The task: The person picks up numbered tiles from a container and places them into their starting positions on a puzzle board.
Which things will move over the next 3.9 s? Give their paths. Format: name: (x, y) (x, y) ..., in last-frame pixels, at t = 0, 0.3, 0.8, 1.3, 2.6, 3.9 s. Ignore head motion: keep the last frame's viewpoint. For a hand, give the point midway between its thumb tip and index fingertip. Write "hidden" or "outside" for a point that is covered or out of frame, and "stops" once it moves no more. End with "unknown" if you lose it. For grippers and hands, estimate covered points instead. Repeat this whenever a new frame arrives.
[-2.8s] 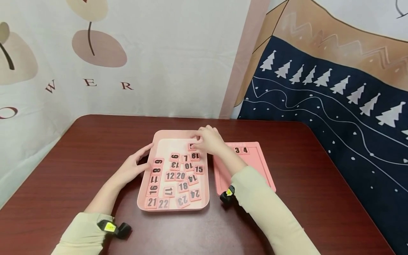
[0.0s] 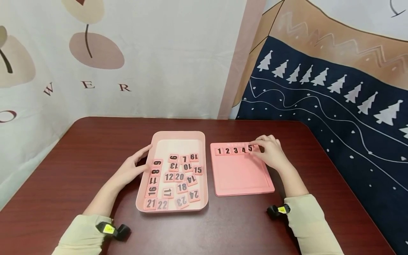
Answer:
right hand: (245, 149) (247, 149) (246, 152) (248, 151) (203, 148) (166, 158)

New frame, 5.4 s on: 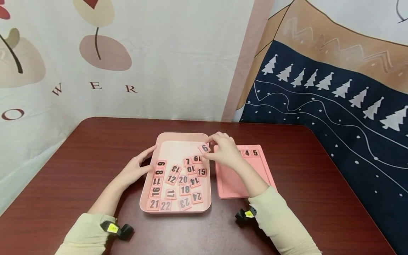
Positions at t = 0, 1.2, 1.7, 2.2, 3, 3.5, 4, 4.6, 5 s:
pink number 6 tile: (205, 148) (225, 164) (224, 162) (223, 162) hidden hidden (224, 160) stops
pink number 7 tile: (187, 161) (187, 161) (187, 161) (187, 161) (187, 161) (188, 160) (184, 159) (194, 152) (215, 155)
right hand: (198, 149) (220, 166) (220, 163) (217, 156) (185, 159) (184, 161) (182, 162) (190, 154) (211, 156)

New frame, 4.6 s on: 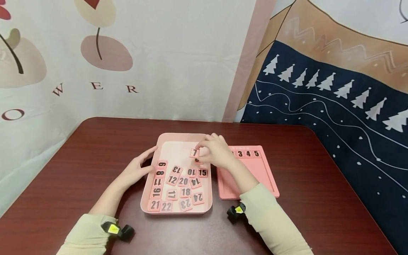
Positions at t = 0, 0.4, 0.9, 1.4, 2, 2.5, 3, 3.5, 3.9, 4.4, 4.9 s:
pink number 7 tile: (194, 152) (216, 155) (233, 160) stops
right hand: (191, 155) (212, 156) (229, 161) (232, 162) (231, 163) (230, 163) (210, 157) (175, 164) (161, 169) (155, 172) (154, 173)

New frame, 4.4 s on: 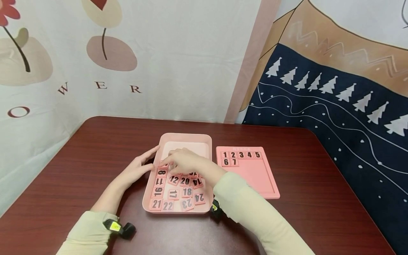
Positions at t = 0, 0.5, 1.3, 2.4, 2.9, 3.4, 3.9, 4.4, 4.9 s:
pink number 8 tile: (162, 172) (163, 172) (166, 173) (181, 166) (216, 164) (244, 164) (248, 168) stops
right hand: (157, 171) (156, 173) (160, 174) (177, 168) (211, 167) (240, 167) (244, 170) stops

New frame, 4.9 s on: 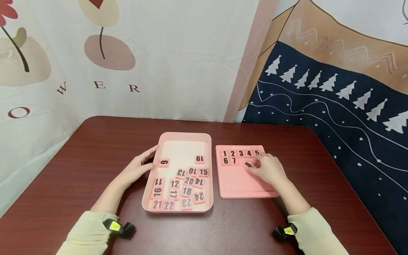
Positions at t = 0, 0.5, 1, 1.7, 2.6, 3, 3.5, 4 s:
pink number 9 tile: (164, 162) (164, 162) (164, 162) (164, 162) (164, 162) (165, 162) (175, 154) (205, 152)
right hand: (245, 169) (242, 167) (241, 163) (181, 157) (160, 164) (160, 163) (170, 158) (202, 155)

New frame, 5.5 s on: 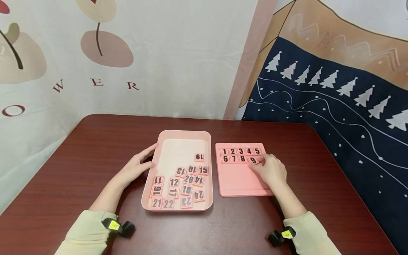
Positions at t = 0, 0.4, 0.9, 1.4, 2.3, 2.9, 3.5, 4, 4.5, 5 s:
pink number 10 tile: (193, 169) (193, 169) (193, 169) (193, 169) (193, 169) (190, 171) (192, 168) (213, 160) (240, 157) (260, 156)
right hand: (249, 163) (250, 165) (250, 162) (222, 157) (186, 165) (185, 171) (187, 169) (209, 162) (236, 159) (256, 159)

